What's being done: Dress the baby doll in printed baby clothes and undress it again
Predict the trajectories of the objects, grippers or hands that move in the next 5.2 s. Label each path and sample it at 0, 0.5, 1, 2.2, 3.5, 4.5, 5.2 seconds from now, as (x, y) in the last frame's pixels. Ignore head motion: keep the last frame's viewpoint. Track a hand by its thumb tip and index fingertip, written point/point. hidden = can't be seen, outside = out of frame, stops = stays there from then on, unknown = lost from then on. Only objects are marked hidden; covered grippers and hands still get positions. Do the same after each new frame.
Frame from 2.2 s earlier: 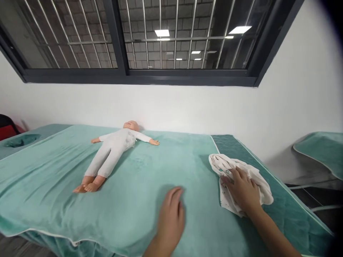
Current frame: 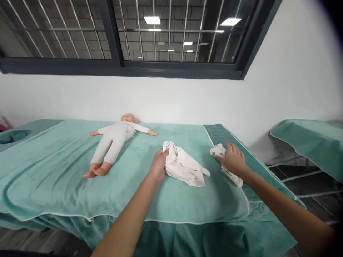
printed white baby jacket: (183, 166) (164, 175) (176, 155) (171, 165) (171, 152) stops
left hand: (172, 148)/(173, 148) (166, 131)/(167, 130) (143, 139)/(144, 139) (165, 150)/(163, 143) (145, 162)/(144, 157) (144, 154)/(142, 147) (139, 148)/(137, 144)
right hand: (214, 155)/(223, 142) (177, 136)/(176, 137) (208, 139)/(199, 141) (175, 151)/(179, 143) (174, 169)/(173, 159) (175, 171)/(173, 164) (175, 170)/(173, 164)

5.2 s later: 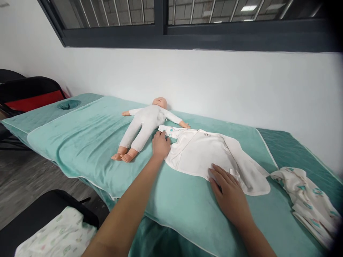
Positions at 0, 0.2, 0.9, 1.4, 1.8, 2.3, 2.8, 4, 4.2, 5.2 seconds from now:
baby doll with white body: (148, 117) (148, 117) (148, 117) (148, 117) (148, 117) (148, 117) (148, 122) (216, 148) (213, 150) (224, 154)
printed white baby jacket: (205, 153) (204, 153) (203, 155) (204, 157) (204, 155) (210, 160) (210, 160) (210, 160) (208, 161) (196, 160)
left hand: (168, 138)/(166, 132) (165, 138)/(165, 134) (168, 136)/(168, 133) (167, 137)/(168, 134) (166, 138)/(168, 135) (137, 178)/(141, 171) (137, 121)/(138, 126) (193, 141)/(195, 142) (191, 141)/(192, 140) (176, 130)/(176, 132)
right hand: (212, 180)/(209, 170) (212, 180)/(208, 170) (257, 162)/(258, 161) (272, 149)/(269, 151) (220, 172)/(217, 162) (192, 163)/(191, 157) (158, 103)/(167, 103) (202, 123)/(203, 120) (190, 130)/(190, 127) (193, 135)/(197, 134)

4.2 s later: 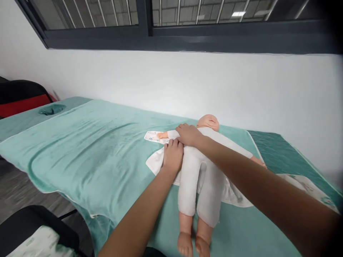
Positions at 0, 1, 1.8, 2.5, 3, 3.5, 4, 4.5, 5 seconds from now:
baby doll with white body: (203, 157) (214, 163) (215, 156) (202, 152) (203, 149) (196, 143) (193, 144) (187, 141) (189, 146)
printed white baby jacket: (199, 167) (187, 167) (186, 162) (213, 169) (199, 159) (208, 168) (214, 172) (217, 170) (220, 167)
left hand: (179, 148)/(181, 146) (164, 136)/(163, 139) (175, 141)/(174, 144) (198, 128)/(196, 134) (202, 137)/(206, 137) (232, 150)/(237, 147) (222, 141)/(228, 140) (215, 140)/(218, 141) (222, 147)/(225, 140)
right hand: (178, 136)/(179, 133) (181, 141)/(186, 140) (235, 146)/(236, 144) (221, 153)/(218, 141) (222, 155)/(220, 142) (215, 162)/(214, 147) (230, 157)/(236, 163) unknown

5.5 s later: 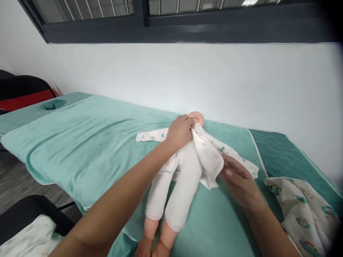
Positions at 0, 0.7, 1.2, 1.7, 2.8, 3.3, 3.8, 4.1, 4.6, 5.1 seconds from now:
printed white baby jacket: (199, 151) (187, 150) (189, 152) (189, 155) (189, 155) (189, 155) (190, 155) (193, 152) (192, 149) (191, 149)
white cloth with pale green print: (35, 239) (35, 239) (35, 239) (35, 239) hidden (13, 246) stops
left hand: (189, 129)/(193, 130) (157, 180)/(160, 170) (156, 177)/(159, 175) (139, 200)/(145, 194) unknown
right hand: (226, 170)/(218, 155) (204, 195)/(205, 177) (212, 188)/(216, 179) (215, 202)/(214, 185) (216, 214)/(219, 199) (268, 247)/(273, 229) unknown

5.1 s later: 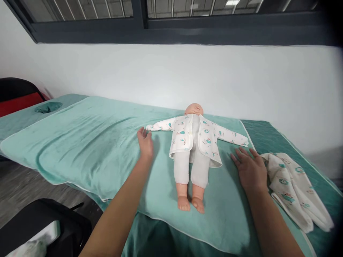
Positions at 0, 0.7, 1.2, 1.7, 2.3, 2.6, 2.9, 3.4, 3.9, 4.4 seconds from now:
left hand: (150, 133)/(145, 128) (175, 158)/(174, 148) (176, 154)/(178, 145) (170, 137)/(173, 143) (161, 136)/(166, 135) (160, 136)/(165, 135) (158, 137)/(163, 137) (154, 139)/(158, 145) (155, 142)/(155, 143) (158, 146)/(154, 141)
right hand: (243, 154)/(246, 148) (214, 158)/(217, 152) (215, 154)/(212, 148) (220, 143)/(214, 146) (234, 146)/(229, 142) (236, 145)/(231, 140) (235, 146)/(233, 141) (243, 156)/(244, 157) (249, 165)/(249, 164) (251, 168)/(249, 167)

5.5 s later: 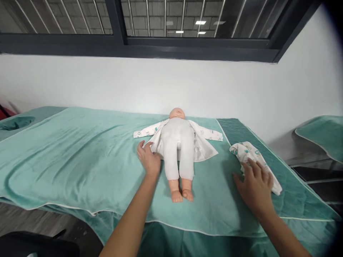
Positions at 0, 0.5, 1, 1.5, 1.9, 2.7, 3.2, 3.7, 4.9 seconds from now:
printed white baby pants: (254, 162) (255, 168) (254, 183) hidden (191, 248) hidden hidden hidden hidden
left hand: (153, 154)/(153, 144) (152, 159)/(154, 153) (199, 198)/(197, 167) (164, 201)/(167, 189) (119, 153)/(126, 147) (202, 172)/(202, 135) unknown
right hand: (235, 174)/(238, 162) (258, 188)/(256, 183) unknown

